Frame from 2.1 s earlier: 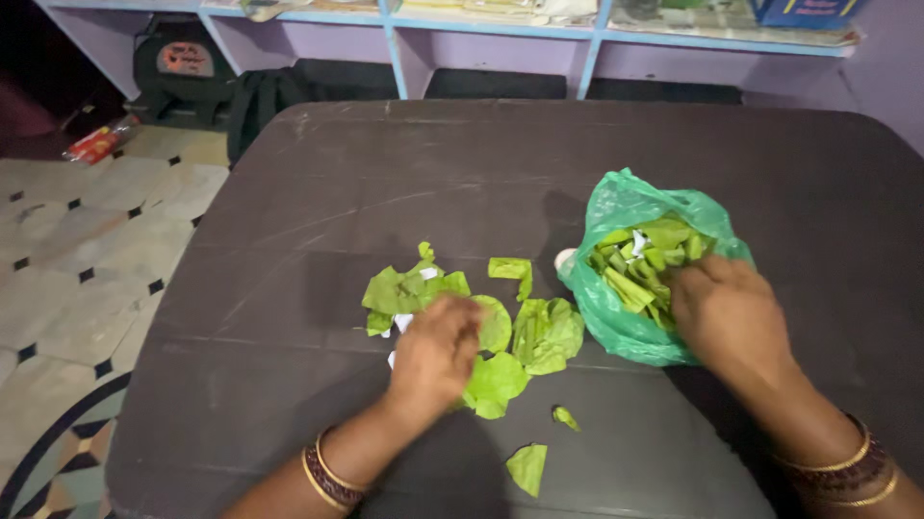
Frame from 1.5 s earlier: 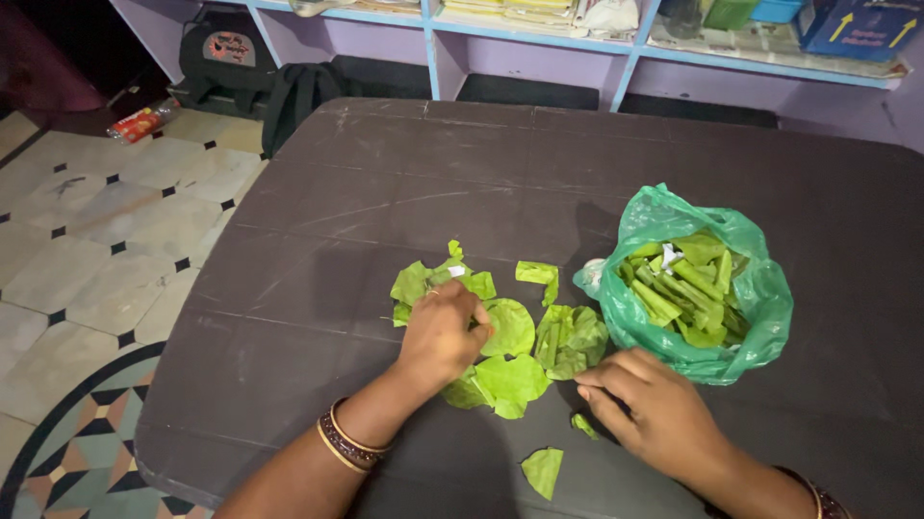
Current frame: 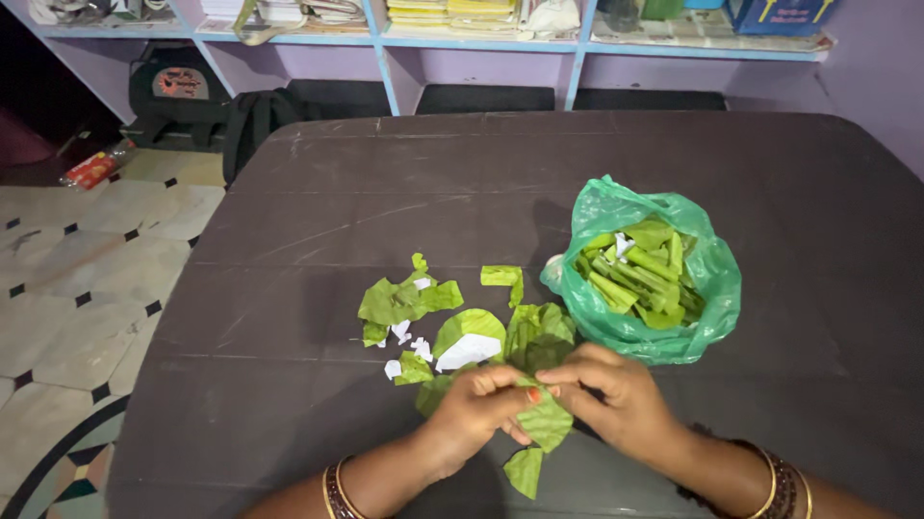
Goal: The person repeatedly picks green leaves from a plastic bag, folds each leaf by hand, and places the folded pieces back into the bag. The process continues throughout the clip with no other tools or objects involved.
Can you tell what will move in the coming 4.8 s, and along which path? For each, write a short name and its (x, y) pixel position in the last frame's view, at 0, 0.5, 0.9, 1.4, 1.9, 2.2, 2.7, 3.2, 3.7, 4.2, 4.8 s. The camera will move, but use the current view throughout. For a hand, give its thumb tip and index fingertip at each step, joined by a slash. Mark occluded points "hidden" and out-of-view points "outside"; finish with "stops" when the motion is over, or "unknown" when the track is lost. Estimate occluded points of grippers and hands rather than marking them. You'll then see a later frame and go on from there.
round pale green leaf: (543, 417) (542, 413) (533, 414) (535, 409) (532, 400) (531, 398) (530, 393) (537, 390) (533, 389) (524, 387) (665, 267)
left hand: (535, 394)/(542, 398) (536, 394)/(537, 394) (536, 398)/(537, 403) (535, 393)/(542, 400) (538, 394)/(539, 404) (531, 390)/(534, 400) (532, 388)/(536, 400) (533, 387)/(538, 399) (534, 392)/(539, 392) (529, 396)/(533, 380) (499, 369)/(508, 358)
right hand: (558, 391)/(545, 373) (556, 388)/(548, 379) (557, 403)/(546, 386) (553, 395)/(550, 388) (553, 392)/(553, 389) (554, 405)/(546, 389) (557, 403)/(555, 391) (556, 399)/(555, 386) (555, 398)/(551, 390) (549, 401)/(542, 393) (676, 294)/(662, 273)

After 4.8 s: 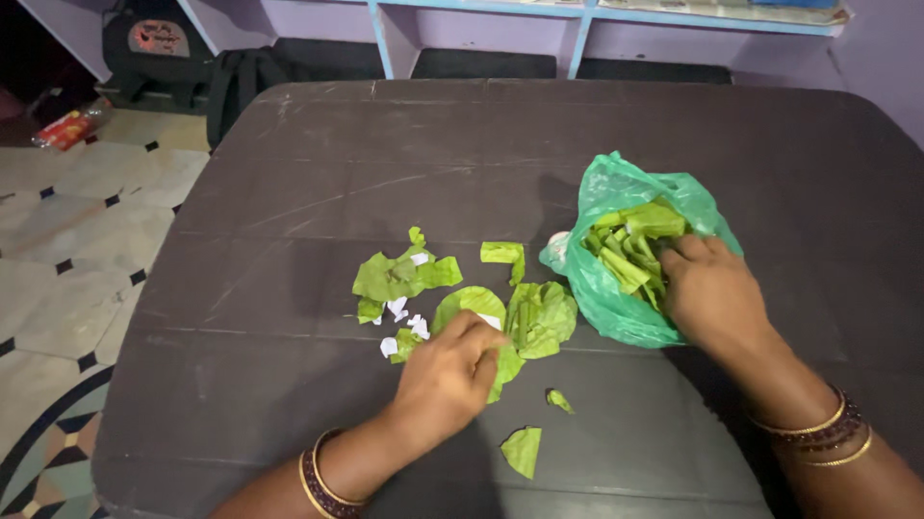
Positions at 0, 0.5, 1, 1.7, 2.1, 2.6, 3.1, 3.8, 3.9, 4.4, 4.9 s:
bright green leaf: (504, 369) (491, 371) (515, 371) (535, 399) (535, 398) (531, 404) (531, 398) (532, 395) stops
left hand: (492, 353)/(501, 342) (486, 366)/(483, 343) (512, 367)/(497, 358) (533, 388)/(534, 390) (534, 387)/(530, 392) (533, 379)/(532, 381) (531, 372)/(527, 391) (527, 372)/(531, 384) (526, 371)/(530, 382) (526, 372)/(531, 374) (524, 378)/(529, 373)
right hand: (677, 276)/(662, 254) (608, 341)/(612, 330) (548, 383)/(539, 347) (559, 385)/(537, 365) (551, 381)/(539, 369) (554, 390)/(544, 370) (551, 386)/(545, 369) (554, 387)/(548, 374) (555, 388)/(544, 375) stops

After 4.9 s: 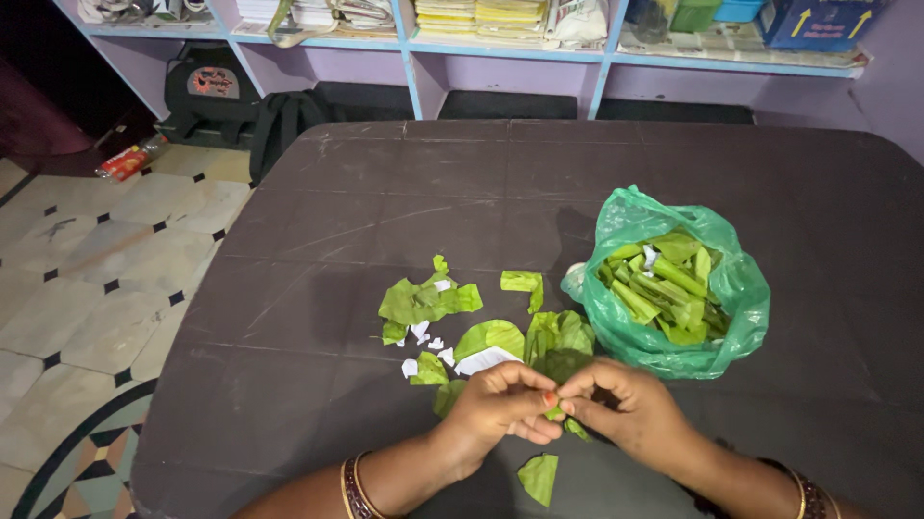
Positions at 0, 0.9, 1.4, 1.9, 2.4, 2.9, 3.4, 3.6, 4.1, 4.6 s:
bright green leaf: (554, 408) (550, 399) (665, 272) hidden hidden hidden hidden hidden hidden hidden
large oval green leaf: (489, 337) (489, 337) (489, 337) (489, 337) (505, 355) (549, 371) (532, 377) (546, 410) (555, 439) (552, 435)
large white paper scrap: (488, 360) (488, 360) (488, 360) (493, 360) (498, 360) (501, 396) (492, 391) (488, 388) (475, 380) (475, 380)
left hand: (546, 395)/(551, 391) (548, 402)/(547, 387) (566, 489)/(578, 463) (516, 352)/(518, 340) (491, 343)/(485, 334) (518, 365)/(510, 358) (519, 366)/(508, 324) (541, 395)/(535, 349) (552, 412)/(545, 357) (559, 423)/(560, 426)
right hand: (569, 407)/(563, 399) (570, 406)/(560, 397) (682, 287)/(682, 271) (677, 300)/(682, 293) (574, 404)/(573, 389) (579, 403)/(584, 344) (579, 400)/(573, 363) (580, 396)/(566, 365) (576, 406)/(565, 389) (577, 412)/(565, 399)

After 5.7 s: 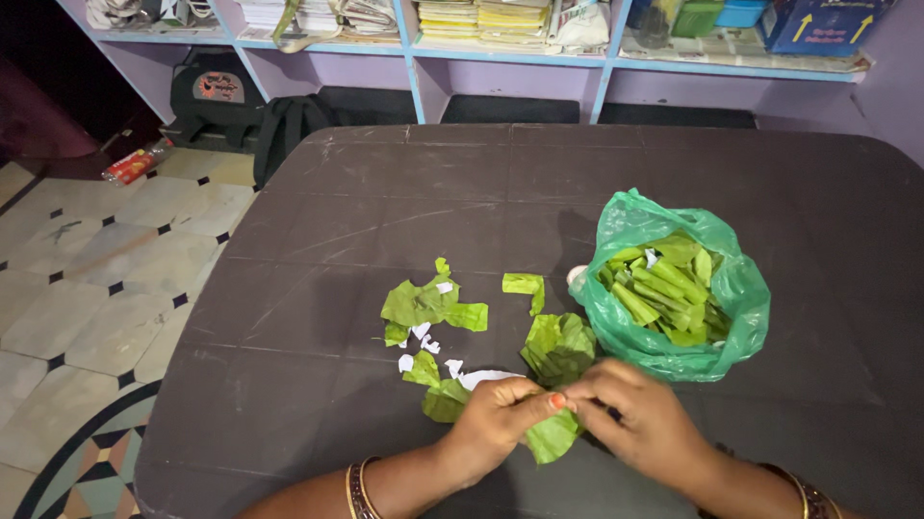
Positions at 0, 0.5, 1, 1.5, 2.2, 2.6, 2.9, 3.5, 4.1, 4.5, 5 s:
large oval green leaf: (552, 431) (550, 428) (550, 421) (555, 416) (554, 411) (553, 406) (555, 404) (559, 400) (574, 356) (684, 283) hidden
left hand: (556, 403)/(555, 420) (553, 399)/(554, 418) (551, 395)/(553, 411) (551, 395)/(554, 401) (546, 395)/(549, 394) (544, 400)/(548, 389) (543, 392)/(547, 386) (545, 393)/(546, 383) (546, 397)/(544, 373) (535, 379)/(543, 367) (506, 357)/(520, 345)
right hand: (574, 410)/(570, 395) (575, 410)/(569, 395) (573, 411)/(565, 392) (574, 406)/(566, 394) (569, 408)/(561, 399) (571, 402)/(563, 398) (572, 403)/(566, 394) (569, 409)/(561, 397) (608, 377)/(608, 367) (684, 304)/(676, 285) (625, 375)/(621, 358)

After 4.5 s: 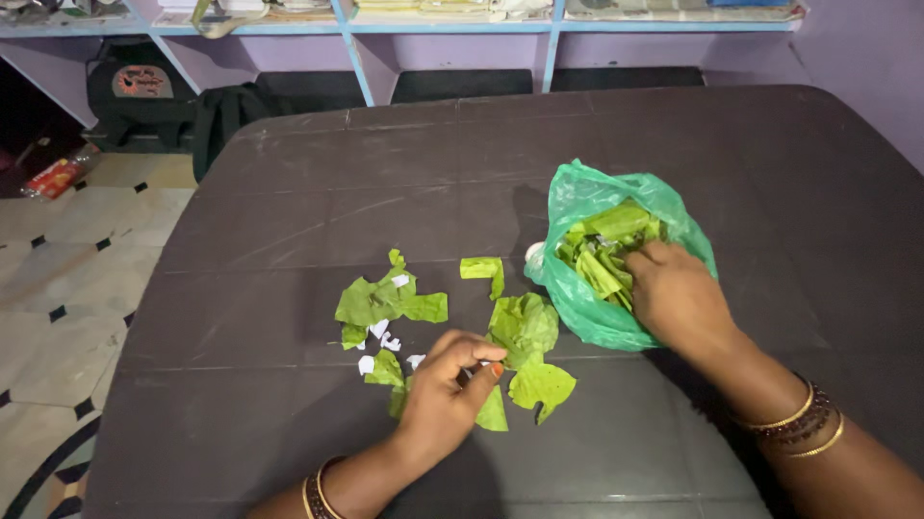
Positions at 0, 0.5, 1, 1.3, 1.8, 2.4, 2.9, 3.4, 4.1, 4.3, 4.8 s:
torn yellow-green leaf: (541, 386) (541, 386) (522, 392) (523, 371) (507, 404) (519, 415) (512, 405) (516, 411) (519, 406) stops
left hand: (493, 371)/(498, 357) (461, 352)/(473, 339) (484, 384)/(496, 374) (488, 386)/(490, 378) (505, 395)/(498, 404) (494, 398)/(506, 391) (507, 391)/(509, 393) stops
right hand: (633, 277)/(624, 259) (579, 356)/(574, 340) (541, 407)/(539, 380) (537, 379)/(539, 378) (533, 397)/(538, 386) (537, 396)/(514, 379) (532, 392)/(517, 376) (539, 396)/(522, 380) (534, 389)/(520, 378) (534, 388)/(522, 377) (531, 393)/(526, 384)

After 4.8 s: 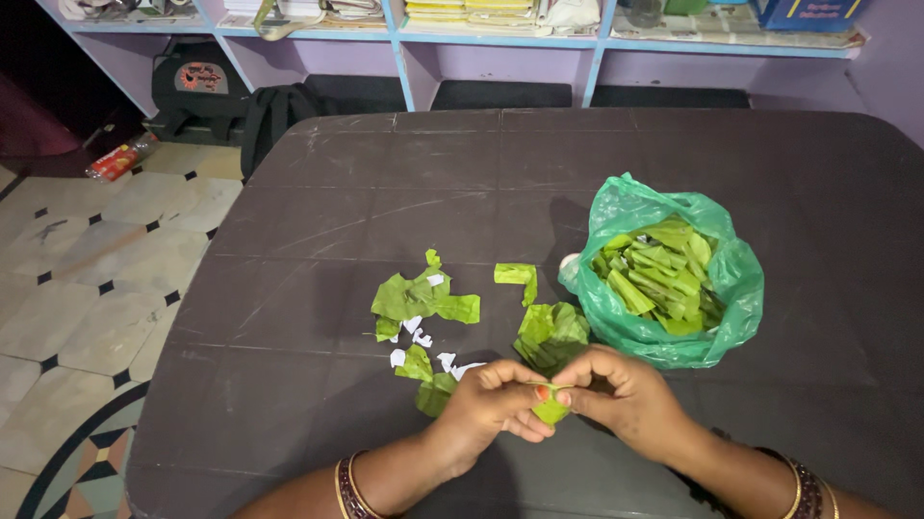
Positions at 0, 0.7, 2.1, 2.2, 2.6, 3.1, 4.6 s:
torn yellow-green leaf: (550, 405) (548, 402) (551, 392) (553, 394) (549, 390) (723, 261) hidden
crinkled darker green leaf: hidden hidden (554, 334) (554, 334) (554, 334) (554, 334) (544, 380)
left hand: (541, 385)/(547, 390) (540, 389)/(543, 387) (546, 394)/(543, 384) (542, 389)/(543, 388) (545, 398)/(540, 384) (542, 389)/(546, 373) (530, 380)/(529, 374)
right hand: (564, 396)/(559, 387) (565, 390)/(556, 383) (563, 395)/(558, 390) (564, 398)/(560, 392) (564, 390)/(559, 391) (743, 280)/(732, 260) (560, 398)/(562, 387)

